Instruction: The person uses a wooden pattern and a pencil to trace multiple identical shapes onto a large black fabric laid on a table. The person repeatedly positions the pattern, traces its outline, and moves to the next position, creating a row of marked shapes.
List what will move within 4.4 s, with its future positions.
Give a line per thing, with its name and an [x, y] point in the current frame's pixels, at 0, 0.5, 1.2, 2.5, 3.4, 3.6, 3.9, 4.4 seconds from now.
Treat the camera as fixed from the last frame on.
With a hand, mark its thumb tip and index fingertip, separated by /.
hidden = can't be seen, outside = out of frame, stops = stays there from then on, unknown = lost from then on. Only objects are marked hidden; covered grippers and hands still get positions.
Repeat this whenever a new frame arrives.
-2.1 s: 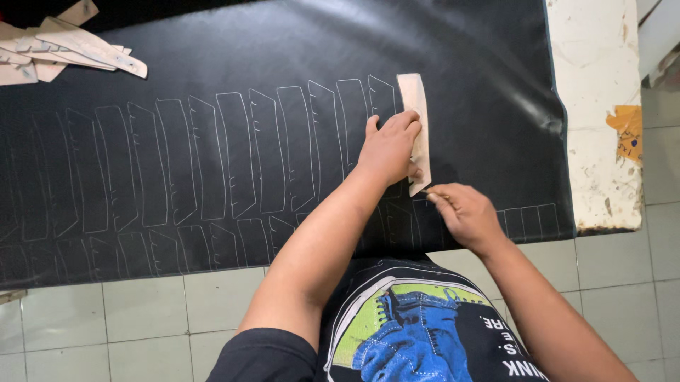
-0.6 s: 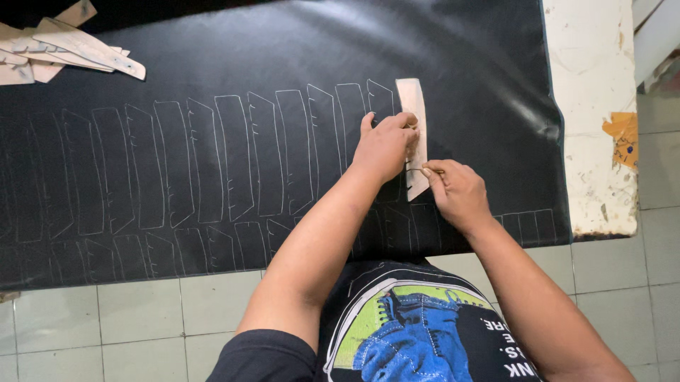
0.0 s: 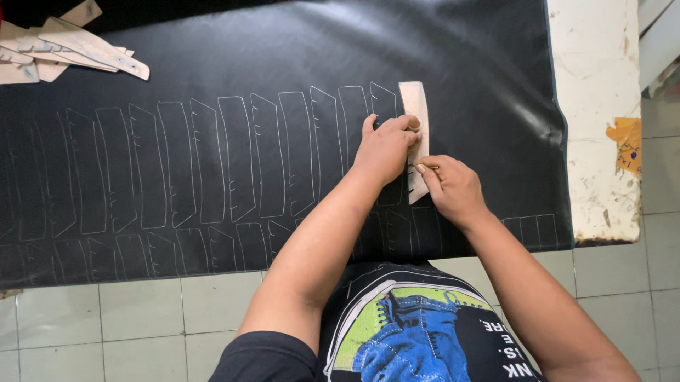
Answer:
long notched wooden pattern: [420, 141] [418, 137] [338, 209] outside [25, 176] [54, 174] [92, 176] [153, 173]
left hand: [410, 144]/[420, 140] [382, 189]/[392, 161] [308, 206]/[307, 186] outside [26, 212]/[26, 196] [50, 210]/[54, 193] [76, 211]/[85, 192] [125, 202]/[139, 185]
right hand: [420, 167]/[421, 164] [410, 189]/[440, 156] [390, 230]/[385, 223] [294, 176]/[304, 168] [297, 187]/[309, 186] [297, 189]/[307, 187] [293, 192]/[303, 187] [291, 195]/[301, 192]

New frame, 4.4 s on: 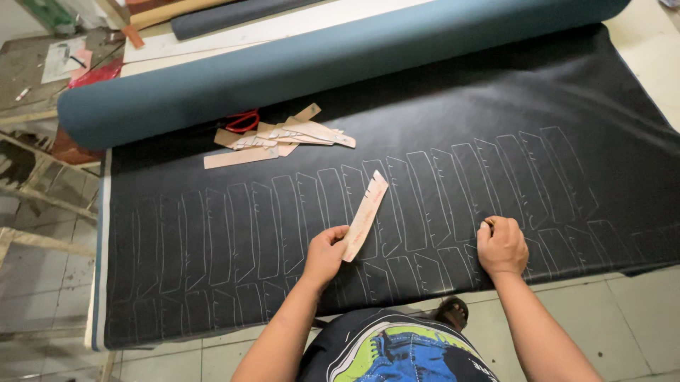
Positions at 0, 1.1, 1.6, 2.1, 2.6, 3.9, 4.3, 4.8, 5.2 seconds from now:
long notched wooden pattern: [364, 216] [411, 217] [423, 212] [447, 184] stops
thin pencil: hidden hidden [566, 191] [610, 161] [580, 134] [594, 230] [559, 174] [528, 140] [544, 209]
left hand: [344, 242]/[349, 229] [389, 240]/[392, 229] [400, 236]/[401, 225] [427, 206]/[423, 198] stops
right hand: [483, 224]/[489, 221] [472, 217]/[474, 202] [557, 192]/[563, 179] [596, 151]/[584, 158] [564, 135]/[564, 135] [577, 229]/[577, 227] [542, 174]/[543, 172] [513, 142]/[513, 142] [530, 209]/[530, 209]

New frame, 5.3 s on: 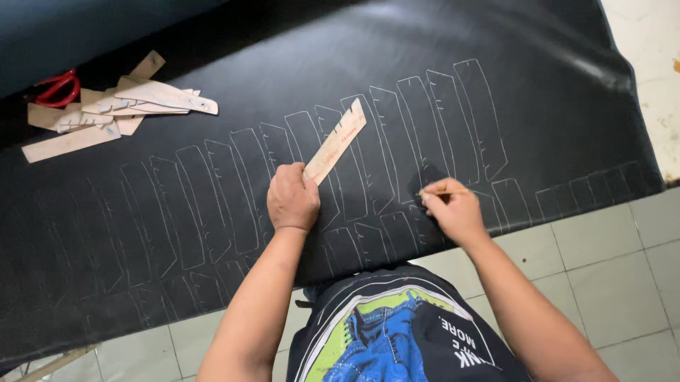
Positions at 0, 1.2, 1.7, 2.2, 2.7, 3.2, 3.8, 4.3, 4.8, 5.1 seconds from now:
long notched wooden pattern: [335, 144] [251, 155] [252, 155] [252, 157] [175, 163] stops
thin pencil: [443, 193] [380, 94] [394, 163] [385, 218] [355, 171] [319, 109] [331, 227] [328, 224] [266, 124] [264, 126]
left hand: [309, 178]/[304, 168] [229, 188]/[223, 184] [229, 191]/[223, 185] [231, 192]/[225, 187] [161, 199]/[155, 192] [159, 205]/[151, 196] stops
right hand: [425, 195]/[426, 193] [361, 91]/[364, 91] [374, 162]/[379, 163] [369, 217]/[372, 215] [341, 171]/[343, 169] [303, 107]/[307, 106] [315, 228]/[320, 224] [310, 224]/[312, 222] [249, 126]/[255, 126] [250, 133]/[255, 133]

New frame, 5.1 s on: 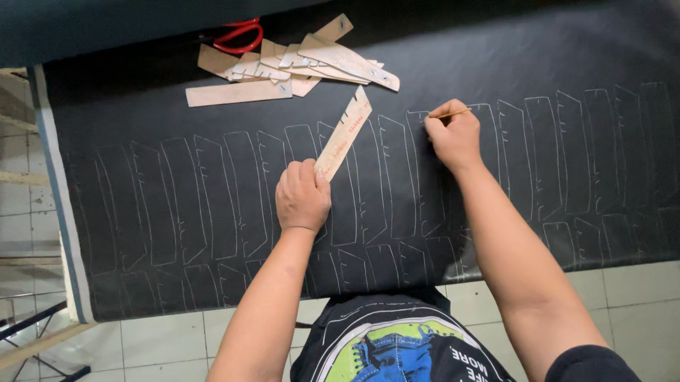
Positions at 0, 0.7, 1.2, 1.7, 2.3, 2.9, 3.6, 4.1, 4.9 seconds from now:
long notched wooden pattern: [343, 136] [342, 136] [236, 132] [236, 137] [237, 135] [236, 136] [237, 136] [238, 135] [178, 123]
thin pencil: [448, 114] [428, 237] [398, 140] [386, 126] [370, 248] [379, 246] [326, 132] [308, 244] [285, 186]
left hand: [321, 174]/[314, 163] [319, 174]/[312, 163] [222, 175]/[216, 166] [223, 180]/[215, 173] [227, 181]/[215, 174] [227, 181]/[215, 175] [228, 182]/[217, 175] [228, 183]/[218, 174] [165, 172]/[160, 168]
right hand: [429, 118]/[433, 119] [414, 239]/[413, 233] [380, 143]/[382, 140] [370, 126]/[372, 124] [357, 246]/[358, 243] [360, 239]/[363, 237] [310, 133]/[313, 131] [299, 246]/[298, 241] [272, 188]/[274, 183]

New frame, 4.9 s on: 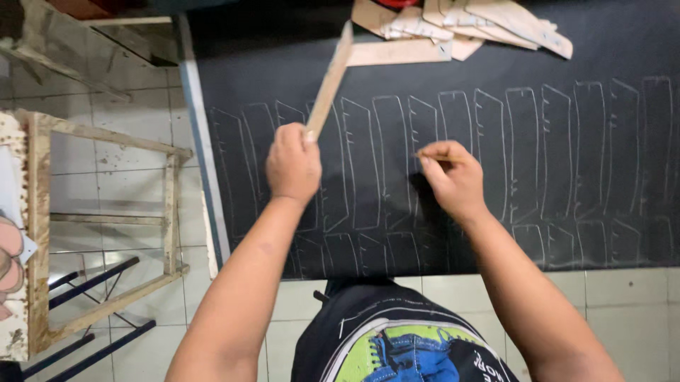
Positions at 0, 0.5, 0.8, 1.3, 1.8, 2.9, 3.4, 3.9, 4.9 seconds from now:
long notched wooden pattern: [329, 84] [295, 92] [295, 92] [295, 98] [291, 87] [286, 90] [244, 75] [221, 41] [225, 73]
thin pencil: [441, 158] [419, 102] [412, 144] [396, 225] [375, 156] [336, 228] [331, 207] [288, 105] [273, 232]
left hand: [310, 136]/[304, 132] [286, 141]/[274, 139] [286, 140]/[274, 136] [287, 140]/[275, 137] [286, 140]/[273, 137] [283, 140]/[273, 135] [244, 118]/[239, 114] [216, 94]/[211, 88] [223, 89]/[209, 81]
right hand: [425, 159]/[426, 154] [400, 102]/[402, 100] [398, 147]/[403, 147] [384, 227]/[384, 221] [359, 157]/[362, 153] [323, 230]/[323, 227] [319, 210]/[318, 206] [271, 108]/[275, 105] [263, 236]/[263, 232]

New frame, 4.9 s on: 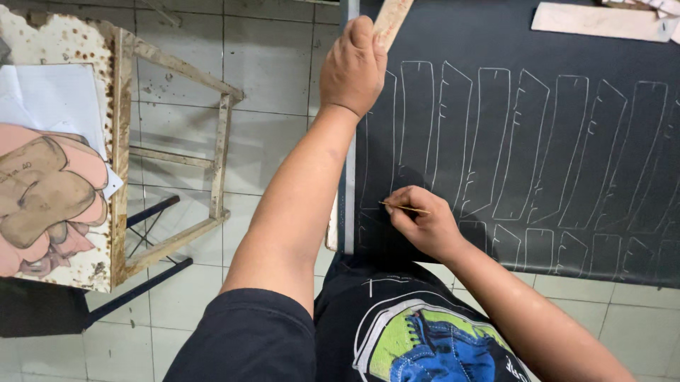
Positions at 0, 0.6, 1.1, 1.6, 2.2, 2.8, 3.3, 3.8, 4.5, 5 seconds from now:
long notched wooden pattern: [394, 15] outside [571, 195] [662, 272] outside outside stops
thin pencil: [405, 208] [499, 237] [587, 296] [668, 265] outside outside outside outside outside outside
pile of wooden patterns: [616, 16] [616, 16] [616, 16] [616, 16] [616, 16] outside [646, 3] [658, 1] [637, 15] [650, 51]
left hand: [382, 35]/[370, 22] [374, 40]/[368, 31] [515, 208]/[510, 203] [608, 269]/[601, 265] [667, 123]/[666, 110] [636, 28]/outside [628, 78]/[633, 44] [617, 48]/outside [647, 53]/[673, 7] [666, 102]/outside
right hand: [392, 211]/[394, 207] [486, 234]/[480, 231] [590, 302]/[587, 277] [671, 277]/[650, 272] outside outside outside outside outside outside

